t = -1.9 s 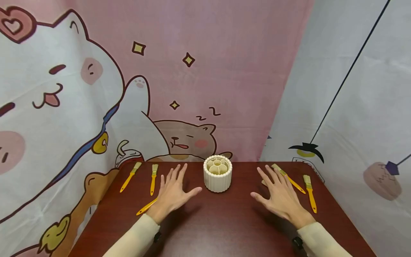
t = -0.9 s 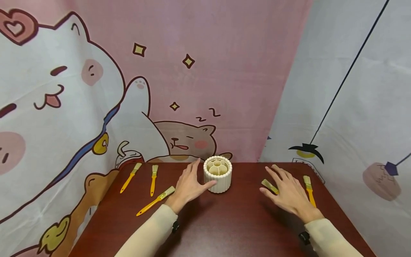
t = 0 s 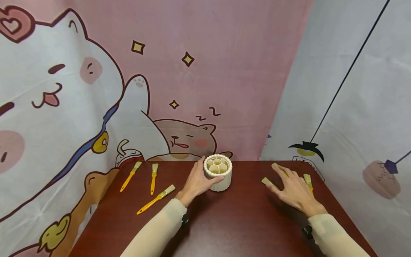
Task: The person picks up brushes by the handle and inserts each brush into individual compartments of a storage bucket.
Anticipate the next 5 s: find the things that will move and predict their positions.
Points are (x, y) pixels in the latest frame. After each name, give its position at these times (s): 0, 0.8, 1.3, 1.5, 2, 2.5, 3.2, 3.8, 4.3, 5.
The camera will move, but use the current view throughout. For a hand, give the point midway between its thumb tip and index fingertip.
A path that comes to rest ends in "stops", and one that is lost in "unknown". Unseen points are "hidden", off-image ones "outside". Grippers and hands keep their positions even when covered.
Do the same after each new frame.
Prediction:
cream ribbed storage bucket with compartments: (218, 173) (219, 174) (218, 178) (217, 180) (216, 184) (216, 188) stops
left hand: (218, 166) (220, 167) (219, 172) (219, 174) (218, 178) (218, 183) stops
right hand: (275, 175) (278, 179) (279, 181) (278, 182) (277, 184) (278, 185) (280, 188) stops

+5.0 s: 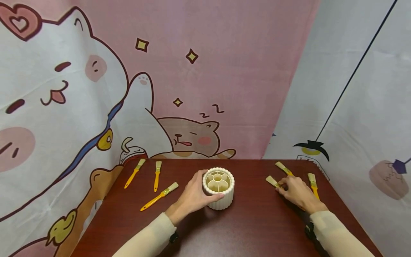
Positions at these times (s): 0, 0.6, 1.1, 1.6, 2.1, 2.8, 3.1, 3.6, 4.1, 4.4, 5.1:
yellow-handled paintbrush: (279, 187) (280, 186) (279, 185) (276, 183) (270, 179) (267, 178) (264, 178) (261, 179) (257, 178) (254, 177) (245, 174)
right hand: (282, 189) (283, 188) (283, 187) (279, 184) (274, 181) (270, 179) (268, 180) (264, 179) (260, 177) (258, 177) (249, 175)

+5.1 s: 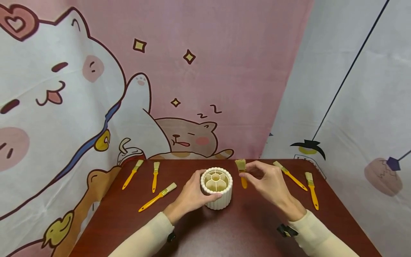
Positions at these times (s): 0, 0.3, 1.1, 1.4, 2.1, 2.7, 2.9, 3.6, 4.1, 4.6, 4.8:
yellow-handled paintbrush: (243, 173) (239, 172) (227, 173) (223, 174) (220, 179) (219, 183) (219, 185) (220, 188) stops
right hand: (247, 174) (243, 173) (232, 173) (228, 173) (225, 178) (226, 183) (226, 184) (226, 189) (227, 190) (228, 189) (231, 186)

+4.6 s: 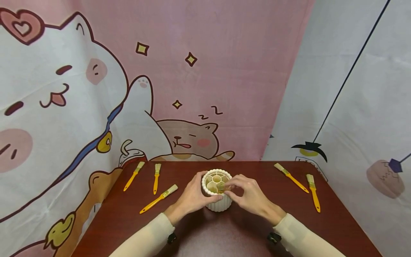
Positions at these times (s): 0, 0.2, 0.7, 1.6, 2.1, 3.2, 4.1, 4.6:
right hand: (229, 191) (232, 188) (240, 182) (249, 178) (256, 175) (268, 174) (278, 172) (282, 171)

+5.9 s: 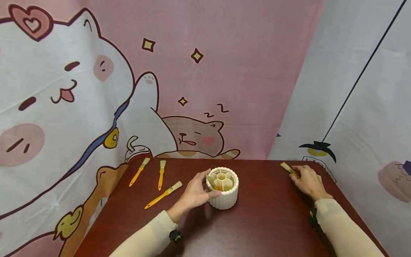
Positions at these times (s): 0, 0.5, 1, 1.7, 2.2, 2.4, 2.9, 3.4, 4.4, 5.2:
yellow-handled paintbrush: (293, 173) (293, 171) (293, 171) (293, 172) (291, 172) (291, 172) (289, 171) (286, 171) (283, 173) (274, 174)
right hand: (297, 172) (298, 172) (298, 172) (298, 172) (298, 173) (298, 172) (296, 173) (292, 172) (286, 173) (279, 172)

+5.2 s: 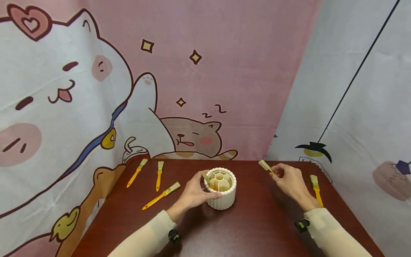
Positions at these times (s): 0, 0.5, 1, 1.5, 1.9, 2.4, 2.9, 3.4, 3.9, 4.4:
yellow-handled paintbrush: (272, 173) (268, 173) (264, 172) (262, 173) (258, 173) (253, 173) (249, 174) (244, 173) (240, 172) (235, 172)
right hand: (277, 173) (272, 173) (268, 173) (264, 173) (262, 172) (258, 173) (254, 173) (249, 173) (246, 173) (241, 173)

